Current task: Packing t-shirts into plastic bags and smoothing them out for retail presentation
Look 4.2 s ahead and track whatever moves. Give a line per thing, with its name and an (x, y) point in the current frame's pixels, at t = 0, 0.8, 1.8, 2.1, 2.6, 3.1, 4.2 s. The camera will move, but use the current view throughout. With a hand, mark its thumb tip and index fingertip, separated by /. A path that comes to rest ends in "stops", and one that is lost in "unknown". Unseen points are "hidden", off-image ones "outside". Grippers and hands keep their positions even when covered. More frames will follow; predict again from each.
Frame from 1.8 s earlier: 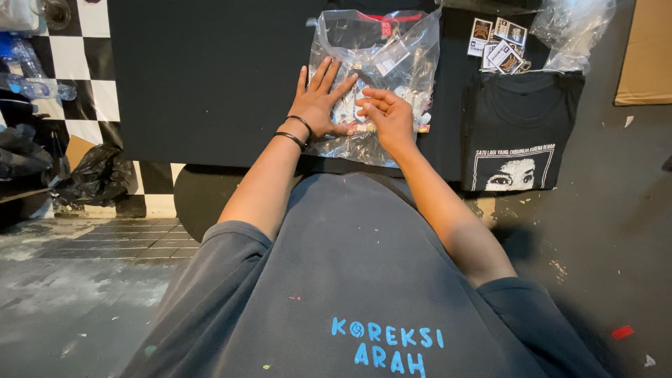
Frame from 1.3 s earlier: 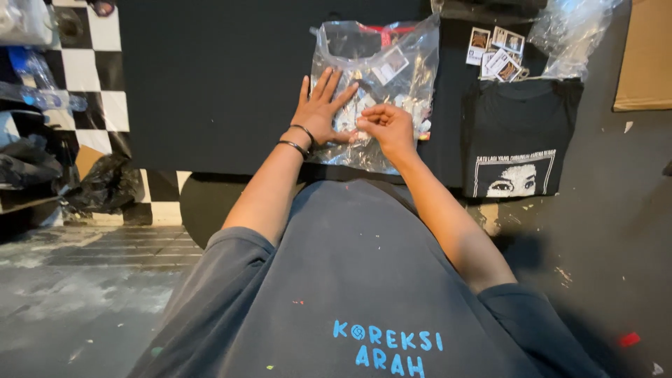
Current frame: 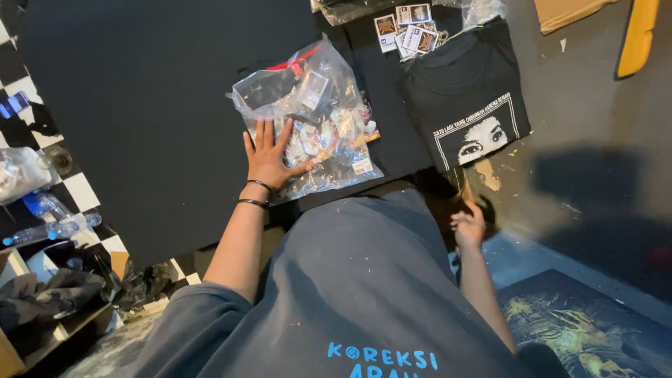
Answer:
clear plastic bag: (312, 124) (321, 125) (293, 125) (301, 127) (310, 137) (312, 140) (195, 141)
black AC/DC t-shirt: (313, 116) (313, 116) (313, 116) (313, 116) (313, 116) (313, 116) (331, 92)
left hand: (312, 169)/(291, 121) (317, 140)/(288, 112) (266, 128)/(233, 109) (253, 132)/(206, 140) (252, 158)/(248, 162) (271, 179)/(266, 187) (207, 192)/(201, 193)
right hand: (459, 212)/(467, 201) (459, 184)/(458, 191) (376, 144)/(379, 131) (390, 135)/(385, 133) (389, 124)/(386, 99) (375, 142)/(373, 133) (346, 99)/(377, 74)

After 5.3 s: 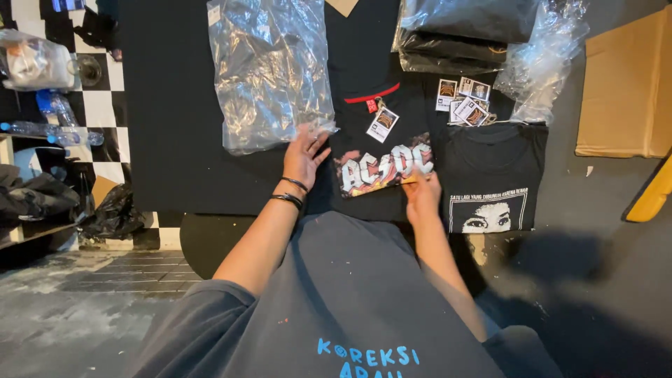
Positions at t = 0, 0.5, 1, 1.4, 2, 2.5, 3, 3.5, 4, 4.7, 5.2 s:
clear plastic bag: (271, 68) (267, 71) (281, 80) stops
black AC/DC t-shirt: (380, 139) (378, 140) (395, 141) (393, 142) (392, 141) (386, 142) (394, 140) (395, 138) (388, 137) (381, 137) (370, 145)
left hand: (305, 128)/(310, 129) (292, 140)/(282, 131) (333, 153)/(332, 152) (372, 154)/(369, 132) (373, 134)/(368, 129) (376, 120)/(365, 124) (385, 152)/(383, 143) (382, 156)/(390, 129) (378, 156)/(388, 131) (397, 152)/(377, 128) (363, 153)/(355, 159)
right hand: (413, 166)/(421, 168) (409, 169)/(422, 165) (410, 161)/(428, 153) (415, 160)/(436, 148) (424, 156)/(431, 153) (407, 175)/(402, 166) (423, 152)/(434, 147) (419, 117)/(442, 116) (409, 137)/(416, 123) (402, 140)/(408, 131) (382, 151)/(389, 136)

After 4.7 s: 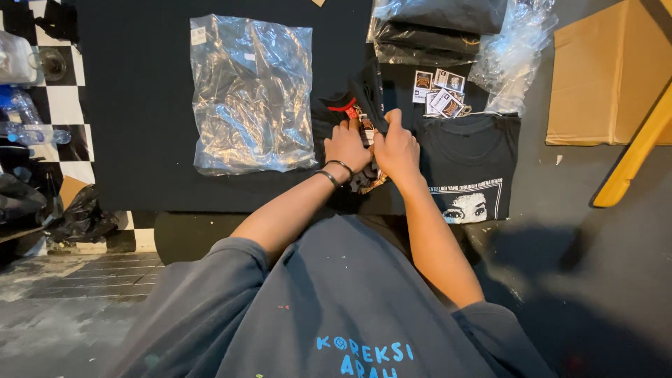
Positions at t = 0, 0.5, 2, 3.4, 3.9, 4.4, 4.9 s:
clear plastic bag: (253, 94) (253, 94) (253, 94) (141, 235) (215, 138) (155, 184) (210, 156)
black AC/DC t-shirt: (360, 131) (349, 140) (338, 143) stops
left hand: (376, 146)/(356, 123) (343, 148)/(335, 154) (318, 136)/(296, 100) (174, 201)/(150, 212) (295, 131)/(277, 111) (212, 162)/(195, 152) (274, 121)/(250, 117)
right hand: (380, 133)/(385, 124) (360, 145)/(368, 130) (317, 180)/(329, 153) (331, 179)/(331, 155) stops

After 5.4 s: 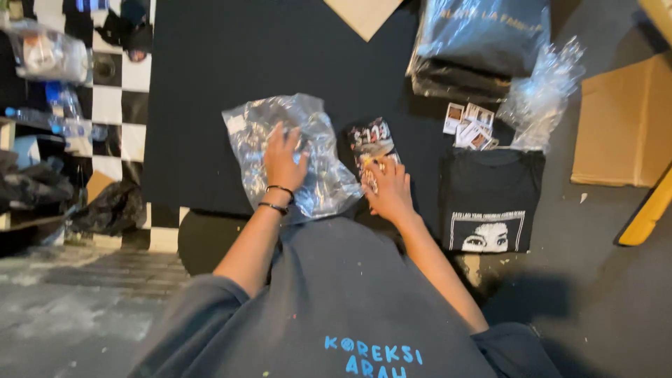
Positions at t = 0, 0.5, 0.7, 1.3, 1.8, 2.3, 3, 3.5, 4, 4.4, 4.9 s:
clear plastic bag: (294, 155) (288, 155) (294, 152) (304, 147) (302, 157) (303, 159) (288, 153) (292, 158) (294, 169) (293, 154) (295, 139)
black AC/DC t-shirt: (375, 161) (377, 164) (376, 166) (413, 161) (422, 165) (421, 162) (425, 187) (409, 180) (369, 173) (368, 175) (341, 163)
left hand: (304, 155)/(298, 131) (308, 144)/(277, 115) (315, 156)/(309, 123) (313, 142)/(291, 114) (349, 151)/(332, 130) (357, 166)/(338, 145) (339, 172)/(332, 160) (321, 152)/(326, 153) (304, 143)/(305, 144) (340, 163)/(340, 157) (342, 164)/(354, 151)
right hand: (365, 189)/(369, 169) (382, 171)/(395, 141) (377, 168)/(391, 146) (410, 163)/(423, 156) (421, 165)/(435, 159) (434, 163)/(448, 158) (446, 192)/(453, 169) (435, 198)/(437, 179) (392, 199)/(401, 192) (387, 186)/(397, 182) (370, 190)/(377, 179)

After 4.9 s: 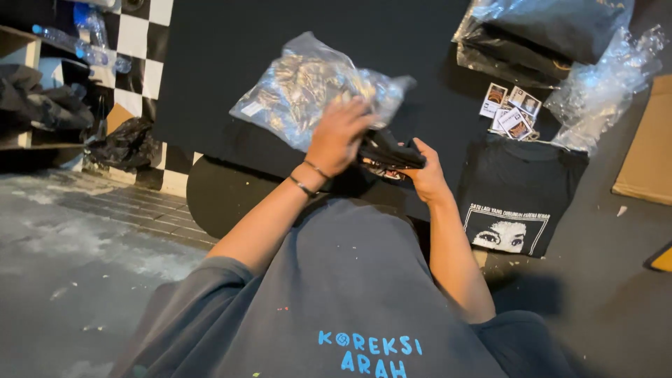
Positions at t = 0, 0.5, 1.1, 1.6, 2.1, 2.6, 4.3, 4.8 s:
clear plastic bag: (317, 94) (349, 82) (373, 98) (370, 98) (371, 110) (370, 109) (372, 98) (367, 103)
black AC/DC t-shirt: (362, 131) (354, 94) (370, 96) (373, 91) (366, 103) (367, 103) (367, 93) (367, 94)
left hand: (363, 131)/(378, 119) (385, 158)/(401, 144) (352, 164)/(338, 133) (346, 162)/(343, 156) (336, 163)/(333, 162) (334, 163)/(330, 161) (336, 190)/(332, 177) (342, 140)/(328, 111)
right hand: (388, 165)/(398, 155) (382, 150)/(391, 137) (373, 144)/(395, 128) (378, 144)/(403, 134) (374, 139)/(399, 116) (353, 149)/(358, 147) (335, 108)/(345, 80) (364, 106)/(373, 80)

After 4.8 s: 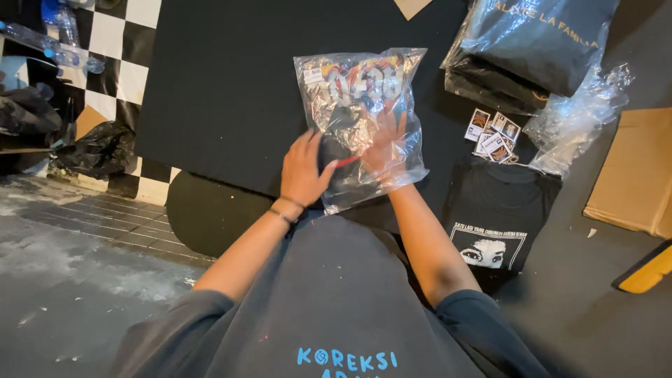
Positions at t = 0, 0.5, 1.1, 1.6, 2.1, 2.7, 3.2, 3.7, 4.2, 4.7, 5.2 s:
clear plastic bag: (360, 126) (364, 125) (365, 124) (363, 123) (361, 127) (363, 126) (364, 127) (364, 125) (369, 118) stops
left hand: (335, 162)/(321, 133) (348, 143)/(336, 104) (341, 166)/(324, 125) (339, 166)/(323, 125) (339, 166)/(323, 125) (338, 167)/(323, 125) (338, 170)/(323, 124) (348, 112)/(336, 74) (346, 149)/(326, 113) (333, 204)/(342, 186) (322, 202)/(326, 193)
right hand: (356, 128)/(366, 105) (366, 150)/(386, 121) (379, 131)/(394, 127) (375, 137)/(387, 128) (379, 139)/(398, 117) (378, 139)/(392, 125) (361, 156)/(368, 131) (368, 135)/(364, 109) (348, 132)/(361, 95) (346, 142)/(359, 115) (348, 134)/(357, 103)

